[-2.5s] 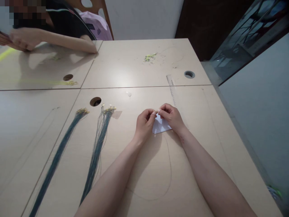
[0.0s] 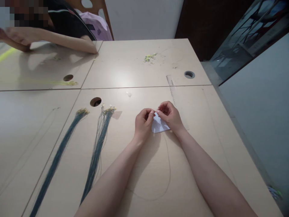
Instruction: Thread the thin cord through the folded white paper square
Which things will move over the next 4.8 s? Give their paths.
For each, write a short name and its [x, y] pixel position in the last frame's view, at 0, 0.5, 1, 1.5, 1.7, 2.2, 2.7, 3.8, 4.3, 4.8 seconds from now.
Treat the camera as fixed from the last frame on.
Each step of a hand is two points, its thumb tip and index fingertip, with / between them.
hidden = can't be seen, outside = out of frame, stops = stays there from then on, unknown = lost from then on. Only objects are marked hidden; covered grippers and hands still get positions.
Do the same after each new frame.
thin cord with metal clasp: [170, 181] [170, 181] [170, 181] [170, 182] [170, 183] [169, 188] [167, 187] [168, 183] stops
clear plastic ruler: [174, 97] [174, 97] [174, 97] [174, 97] [174, 97] [174, 97] [176, 99] [184, 84] stops
right hand: [158, 111]/[160, 109] [157, 112]/[157, 113] [158, 112]/[158, 113] [158, 112]/[158, 113] [158, 112]/[157, 114] [173, 112]/[174, 107] [183, 116]/[187, 107] [168, 102]/[169, 104] stops

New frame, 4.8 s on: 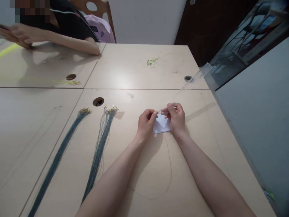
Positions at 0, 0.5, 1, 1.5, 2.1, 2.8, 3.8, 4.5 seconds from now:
clear plastic ruler: [185, 89] [184, 88] [184, 88] [184, 87] [185, 87] [184, 86] [184, 83] [172, 97]
right hand: [170, 104]/[170, 107] [170, 104]/[170, 106] [170, 104]/[170, 107] [170, 104]/[170, 106] [170, 104]/[170, 106] [170, 104]/[170, 106] [176, 102]/[176, 99] [174, 106]/[175, 106]

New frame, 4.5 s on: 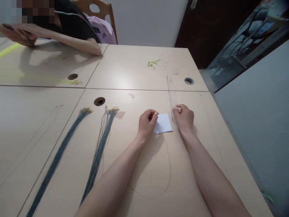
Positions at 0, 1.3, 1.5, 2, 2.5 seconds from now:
thin cord with metal clasp: [170, 180] [170, 179] [170, 179] [163, 183] hidden
left hand: [157, 114]/[157, 117] [158, 114]/[158, 116] [158, 113]/[159, 116] [163, 118]/[165, 121] [155, 120]/[153, 118]
right hand: [174, 107]/[176, 107] [162, 114]/[160, 114] [163, 114]/[160, 114] [173, 107]/[172, 107] [178, 107]/[178, 107]

